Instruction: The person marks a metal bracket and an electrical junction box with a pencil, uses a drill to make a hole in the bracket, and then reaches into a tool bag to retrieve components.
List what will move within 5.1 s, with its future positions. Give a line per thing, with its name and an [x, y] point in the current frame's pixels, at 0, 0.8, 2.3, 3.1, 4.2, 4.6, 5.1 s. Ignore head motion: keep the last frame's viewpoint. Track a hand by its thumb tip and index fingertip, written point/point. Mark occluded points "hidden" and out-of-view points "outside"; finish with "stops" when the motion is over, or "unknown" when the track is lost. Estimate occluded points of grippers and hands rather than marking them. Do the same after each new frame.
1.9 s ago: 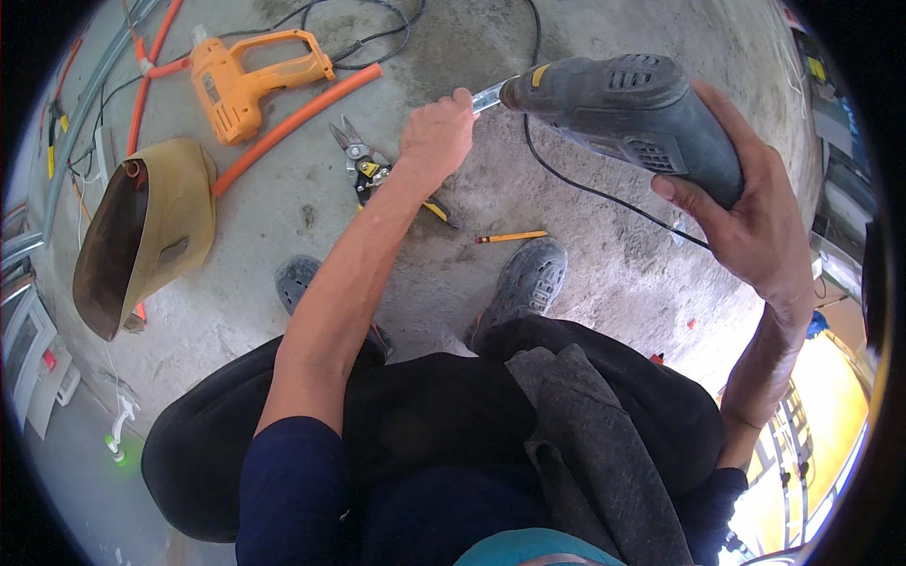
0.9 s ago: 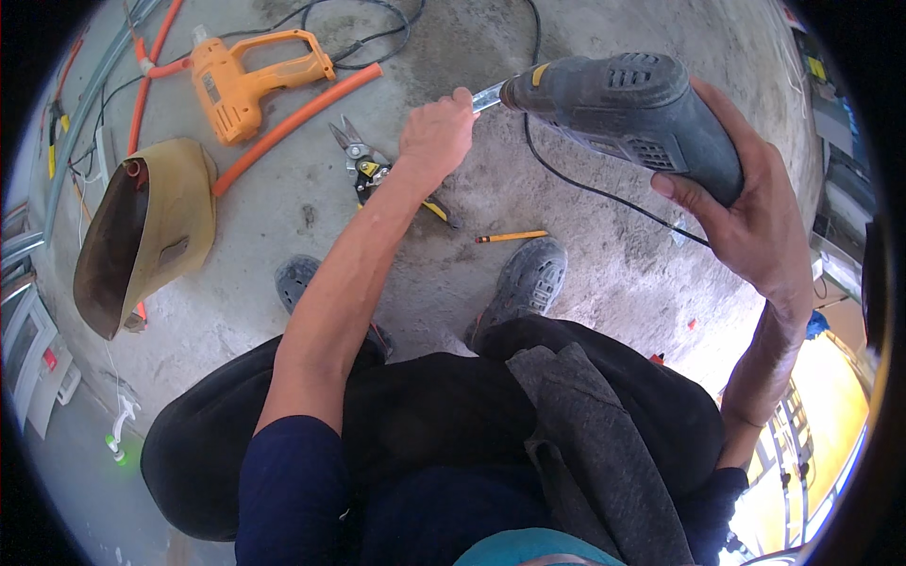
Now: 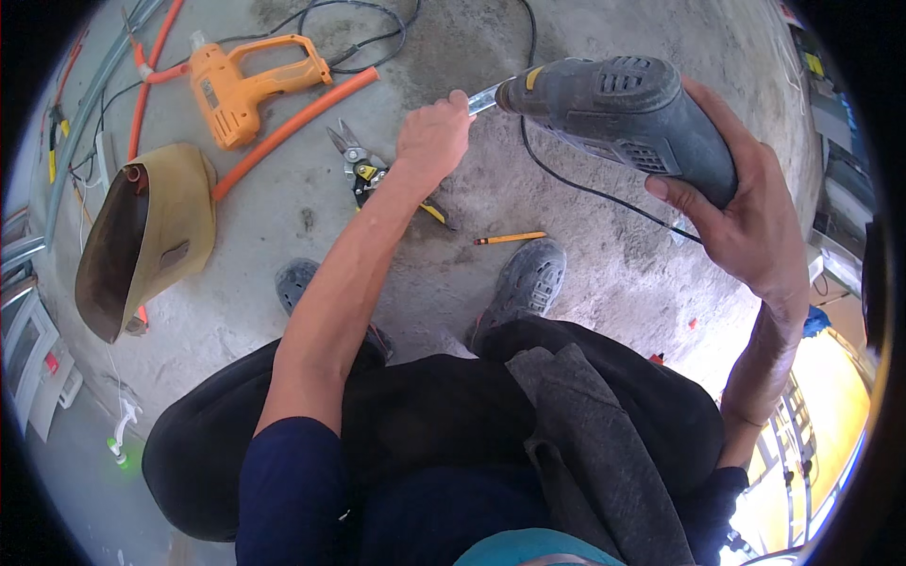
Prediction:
grey corded power drill: [631, 119] [631, 119] [611, 113] [641, 117] [749, 157] [697, 126] [665, 102]
left hand: [475, 113]/[454, 108] [474, 114]/[453, 109] [473, 116]/[454, 110] [474, 113]/[456, 108] [466, 120]/[453, 95] [464, 130]/[457, 96] [483, 141]/[468, 96]
right hand: [656, 188]/[661, 74] [656, 187]/[662, 77] [643, 172]/[641, 79] [666, 184]/[677, 91] [761, 220]/[750, 184] [713, 169]/[690, 149] [678, 138]/[657, 119]

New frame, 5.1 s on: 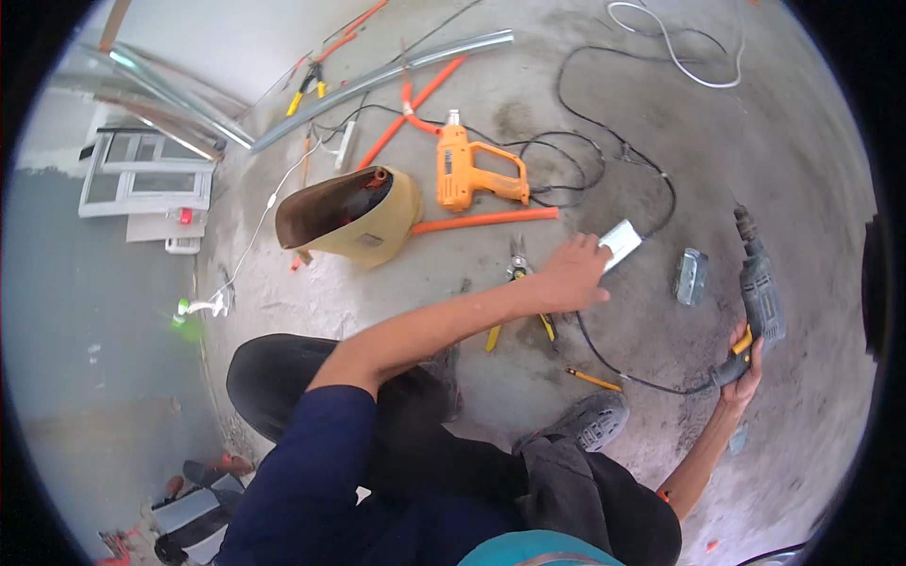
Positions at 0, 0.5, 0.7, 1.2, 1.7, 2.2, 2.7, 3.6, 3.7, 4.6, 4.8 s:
grey corded power drill: [762, 300] [755, 278] [758, 285] [745, 287] [739, 284] [733, 270] [719, 279] stops
silver metal channel bracket: [609, 252] [578, 255] stops
tan tool bag: [351, 216] [351, 216] [351, 216] [351, 216] [351, 216] [351, 216] [358, 217] [410, 234] [411, 230] [413, 222] [408, 219]
small clear plastic case: hidden hidden hidden hidden hidden hidden hidden [321, 225] [321, 225] [351, 239] [357, 241]
left hand: [602, 290]/[605, 253] [491, 351]/[503, 320] [441, 363]/[454, 327] [404, 372]/[415, 328] [404, 332]/[416, 286] [401, 312]/[416, 263] [285, 218]/[282, 208] [305, 255]/[294, 213] [309, 254]/[293, 205] [319, 267]/[300, 204] [312, 257]/[293, 204]
right hand: [761, 336]/[750, 316] [754, 317]/[743, 297] [754, 326]/[742, 306] [745, 318]/[731, 302] [741, 316]/[728, 300] [737, 305]/[722, 298] [748, 318]/[756, 303] [394, 203]/[394, 201] [389, 201]/[391, 198] [363, 239]/[367, 234] [376, 224]/[377, 222]

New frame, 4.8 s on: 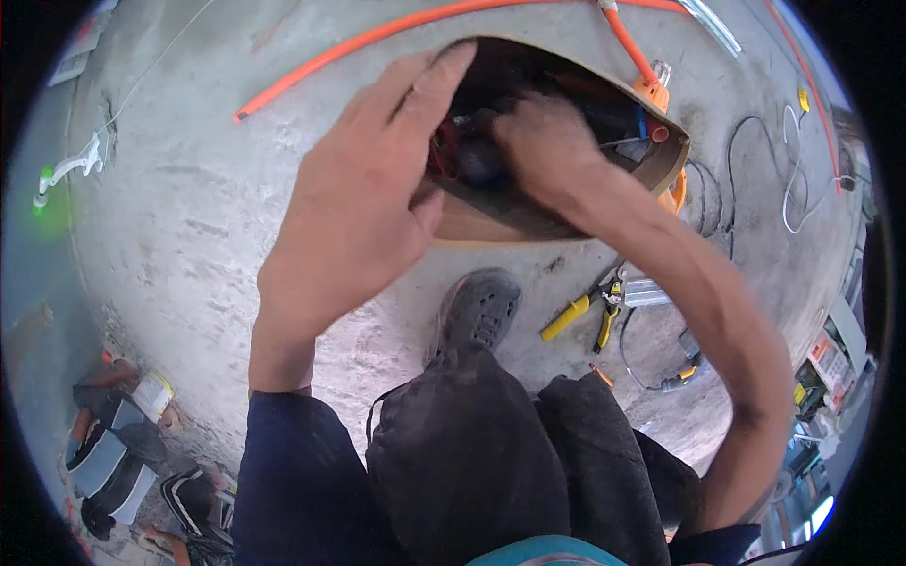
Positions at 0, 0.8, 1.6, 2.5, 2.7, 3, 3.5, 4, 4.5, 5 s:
tan tool bag: [538, 141] [534, 129] [534, 133] [539, 140] [536, 133] [537, 132] [508, 153] [487, 132] [469, 114] [507, 146]
blue and black handled hammer: [640, 123] [640, 123] [638, 99] [499, 240] [427, 148] [460, 91] [434, 103] [337, 68] [304, 60] [296, 43]
short orange conduit pipe: [658, 133] [658, 133] [656, 120] [485, 268] [421, 201] [449, 129] [486, 119] [339, 218] [299, 198] [315, 176]
small clear plastic case: [481, 156] [555, 188] [536, 163] [536, 163] [536, 163] [536, 163] [536, 163] [491, 123] [485, 118] [494, 166]
coil of red wire: [443, 147] [443, 147] [443, 147] [443, 147] hidden hidden hidden hidden hidden [503, 147]
left hand: [435, 188]/[483, 51] [421, 149]/[467, 30] [433, 132]/[480, 13] [428, 148]/[469, 32] [418, 93]/[447, 33] [461, 136]/[467, 89] [447, 132]/[438, 96] [435, 142]/[467, 98] [416, 141]/[442, 96] [425, 118]/[439, 81]
right hand: [518, 138]/[505, 126] [608, 178]/[588, 172] [552, 126]/[560, 130] [462, 150]/[491, 147] [448, 99]/[424, 125] [435, 150]/[447, 115] [497, 80]/[483, 80] [469, 61]/[451, 61] [527, 83]/[507, 65] [549, 177]/[535, 163]

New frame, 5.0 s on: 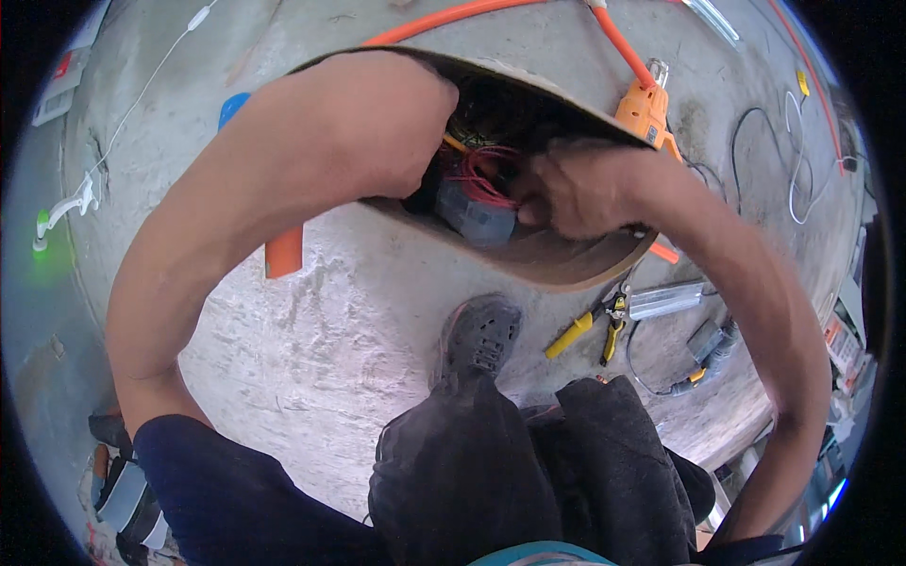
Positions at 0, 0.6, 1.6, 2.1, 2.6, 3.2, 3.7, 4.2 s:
tan tool bag: [495, 167] [499, 160] [495, 147] [505, 149] [482, 161] [472, 145] [474, 152] [480, 141]
blue and black handled hammer: [236, 109] [235, 83] hidden hidden [255, 103] [313, 116] stops
short orange conduit pipe: [285, 249] [287, 222] [315, 169] [304, 212] [290, 268] [330, 249] stops
left hand: [396, 162]/[410, 115] [410, 112]/[437, 81] [422, 92]/[414, 105] [424, 104]/[447, 86] [393, 156]/[402, 145] [486, 189]/[554, 155] [480, 187]/[538, 160] [467, 173]/[475, 157]
right hand: [541, 203]/[526, 186] [518, 194]/[536, 180] [536, 144]/[517, 129] [541, 139]/[536, 129] [527, 99]/[514, 80] [475, 65]/[462, 76] [486, 72]/[483, 77] [524, 71]/[505, 55]

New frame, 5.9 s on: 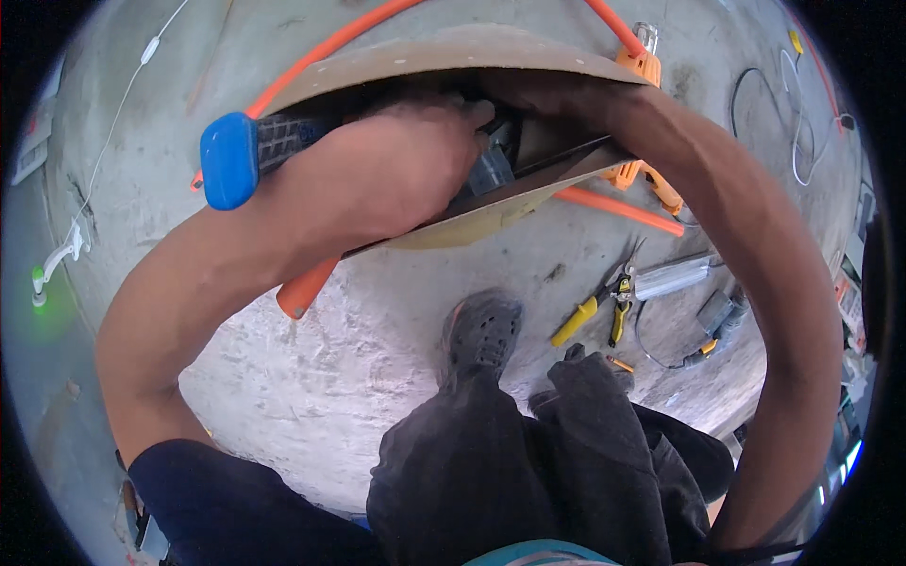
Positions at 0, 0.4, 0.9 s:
tan tool bag: [460, 139] [460, 140] [440, 143]
left hand: [445, 164]/[472, 132] [451, 158]/[476, 129] [422, 176]/[466, 134]

